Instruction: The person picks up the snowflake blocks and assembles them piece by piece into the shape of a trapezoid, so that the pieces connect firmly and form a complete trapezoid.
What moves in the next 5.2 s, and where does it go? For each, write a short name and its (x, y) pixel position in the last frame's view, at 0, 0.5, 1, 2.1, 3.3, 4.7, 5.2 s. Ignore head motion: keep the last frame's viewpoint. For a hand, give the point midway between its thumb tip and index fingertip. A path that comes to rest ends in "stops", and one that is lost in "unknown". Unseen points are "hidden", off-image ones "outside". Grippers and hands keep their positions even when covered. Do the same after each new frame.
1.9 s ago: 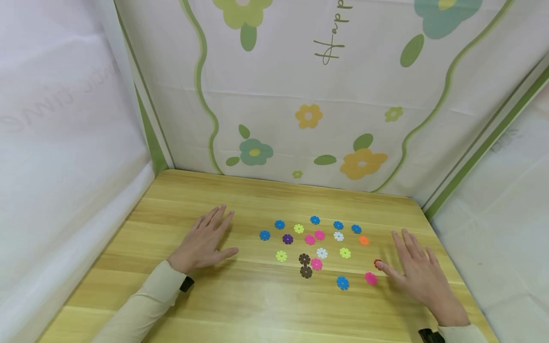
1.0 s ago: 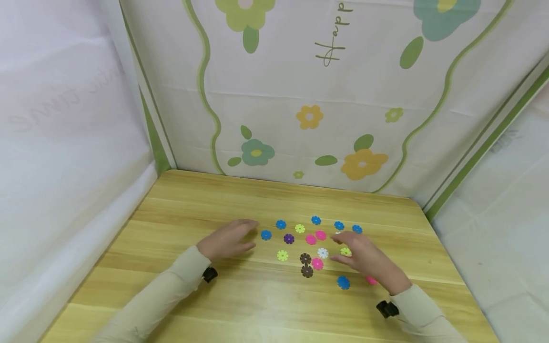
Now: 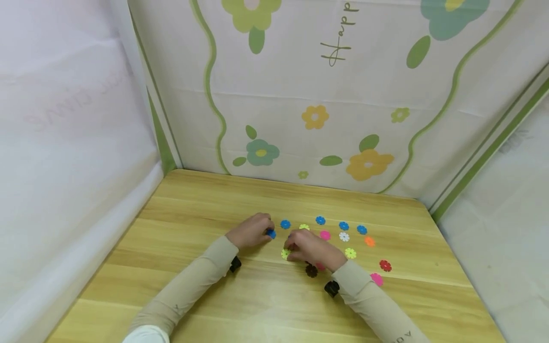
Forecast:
blue snowflake block: (272, 233) (270, 236) (274, 245) (282, 251) (285, 251) (280, 253) (278, 254)
left hand: (271, 240) (271, 240) (272, 245) (282, 251) (284, 251) (279, 253) (278, 254)
right hand: (285, 259) (287, 254) (296, 250) (295, 249) (294, 248) (310, 257) (308, 262)

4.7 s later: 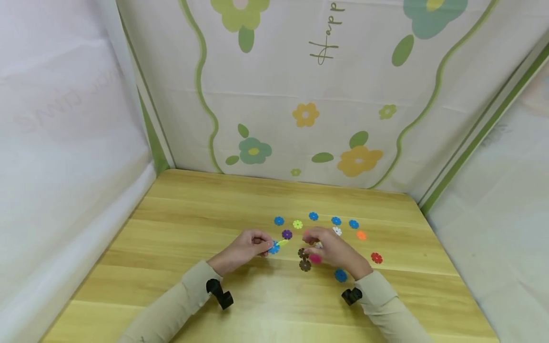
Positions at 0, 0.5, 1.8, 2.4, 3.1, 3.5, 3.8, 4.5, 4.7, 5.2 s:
blue snowflake block: (274, 248) (272, 249) (273, 249) (274, 249) (275, 255) (279, 257) (279, 262) (271, 264) stops
yellow snowflake block: (282, 243) (281, 244) (284, 244) (284, 246) (283, 251) (287, 253) (287, 256) (278, 256) stops
brown snowflake block: (303, 253) (303, 254) (295, 240) (290, 245) (290, 248) (293, 249) (294, 253) (287, 252) stops
left hand: (272, 249) (271, 249) (273, 250) (274, 249) (275, 252) (284, 245) (293, 250) (285, 251) stops
right hand: (303, 251) (302, 257) (298, 240) (292, 243) (292, 247) (296, 248) (295, 251) (303, 265) (303, 272) (302, 264)

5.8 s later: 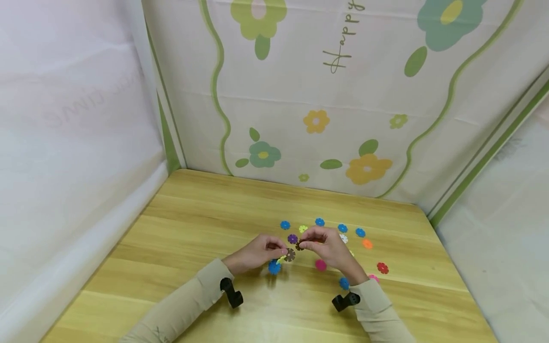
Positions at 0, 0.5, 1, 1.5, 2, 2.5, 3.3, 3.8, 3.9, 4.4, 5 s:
blue snowflake block: (274, 267) (276, 267) (277, 269) (272, 269) (272, 270) (270, 270) (270, 272) (268, 272) (268, 273) (281, 286) (286, 286)
yellow snowflake block: (281, 260) (282, 260) (284, 261) (279, 261) (279, 262) (277, 263) (277, 264) (276, 265) (275, 266) (288, 277) (289, 278)
brown snowflake block: (290, 255) (291, 256) (292, 256) (288, 257) (287, 258) (286, 259) (286, 260) (285, 261) (284, 263) (292, 269) (292, 268)
brown snowflake block: (299, 245) (297, 248) (297, 250) (293, 250) (293, 251) (292, 252) (292, 254) (291, 257) stops
pink snowflake block: (321, 265) (321, 265) (321, 265) (321, 265) (321, 266) (312, 252) (301, 249) (298, 252) (297, 253) (301, 253) (296, 250)
right hand: (300, 245) (298, 248) (300, 249) (322, 259) (321, 268) (314, 253) (302, 248) (300, 252) (300, 252) (300, 251) (309, 246)

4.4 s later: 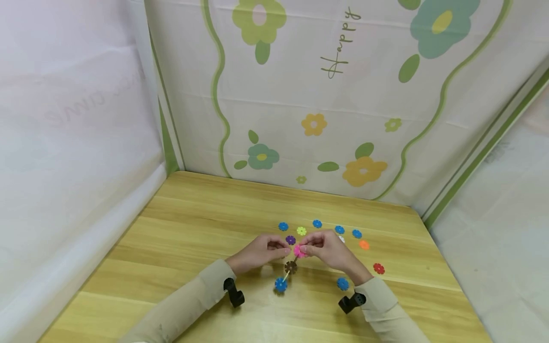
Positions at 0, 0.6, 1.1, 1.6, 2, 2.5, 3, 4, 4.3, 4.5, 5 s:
pink snowflake block: (300, 252) (295, 249) (292, 250) (292, 253) (293, 252) (293, 252) (293, 252) (289, 252) stops
white snowflake block: (324, 256) (324, 256) (324, 254) (318, 252) (307, 242) (300, 243) (297, 246) stops
blue snowflake block: (343, 284) (343, 284) (343, 284) (343, 284) (343, 284) (343, 284) (343, 284) (343, 284) (343, 282) (344, 283) (330, 267)
right hand: (299, 250) (308, 246) (325, 257) (322, 254) (310, 244) (303, 244) (301, 246) (339, 280) (342, 286) (343, 288) (331, 266)

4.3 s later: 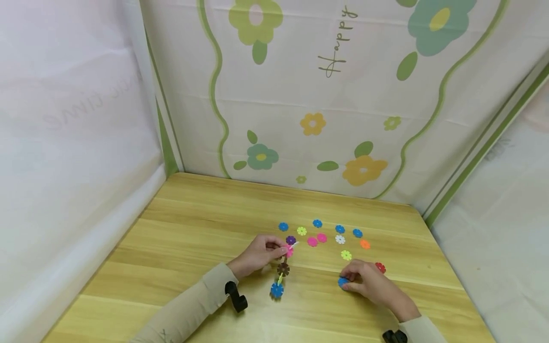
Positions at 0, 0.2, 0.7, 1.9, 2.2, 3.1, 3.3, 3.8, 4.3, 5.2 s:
blue snowflake block: (277, 290) (277, 291) (276, 291) (275, 288) (274, 291) (277, 302) stops
yellow snowflake block: (280, 280) (280, 280) (279, 280) (279, 278) (277, 282) (277, 291) stops
brown snowflake block: (283, 270) (283, 270) (283, 270) (282, 268) (279, 271) (277, 280) stops
brown snowflake block: (286, 260) (285, 260) (284, 260) (284, 259) (282, 263) (277, 270) stops
pink snowflake block: (288, 252) (288, 251) (288, 251) (288, 250) (285, 253) (276, 260) stops
white snowflake block: (293, 245) (293, 245) (293, 245) (293, 244) (290, 247) (279, 253) stops
blue snowflake block: (343, 282) (344, 283) (330, 266) (299, 239) (295, 243) (286, 244) stops
right hand: (342, 286) (343, 287) (331, 266) (301, 239) (298, 241) (290, 236) (291, 236) (291, 243) (294, 236) (289, 240)

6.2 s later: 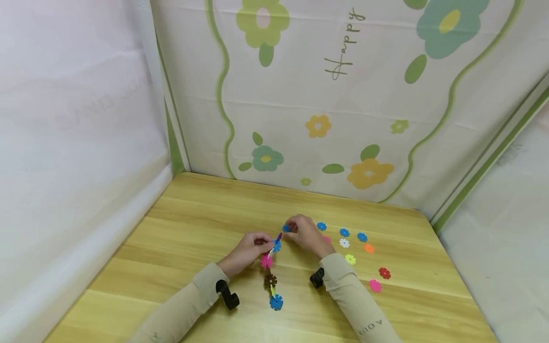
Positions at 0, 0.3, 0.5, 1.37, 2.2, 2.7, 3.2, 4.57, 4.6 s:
blue snowflake block: (276, 302) (275, 301) (275, 301) (278, 305) (279, 310) (283, 312) (289, 301) (293, 305) (293, 305)
yellow snowflake block: (272, 292) (271, 291) (272, 291) (275, 294) (277, 298) (280, 301) (284, 292) (288, 296) (288, 296)
brown snowflake block: (271, 280) (270, 280) (271, 280) (274, 283) (275, 286) (278, 289) (279, 281) (283, 285) (283, 285)
brown snowflake block: (269, 272) (268, 271) (268, 271) (274, 273) (273, 278) (274, 280) (274, 273) (279, 276) (279, 276)
pink snowflake block: hidden hidden hidden hidden hidden (316, 245) (315, 244) (293, 238) (292, 238)
left hand: (273, 247) (272, 246) (273, 246) (281, 249) (282, 241) (286, 235) (276, 229) (282, 231) (282, 231)
right hand: (283, 233) (285, 232) (287, 233) (293, 230) (288, 232) (299, 231) (314, 246) (291, 244) (291, 244)

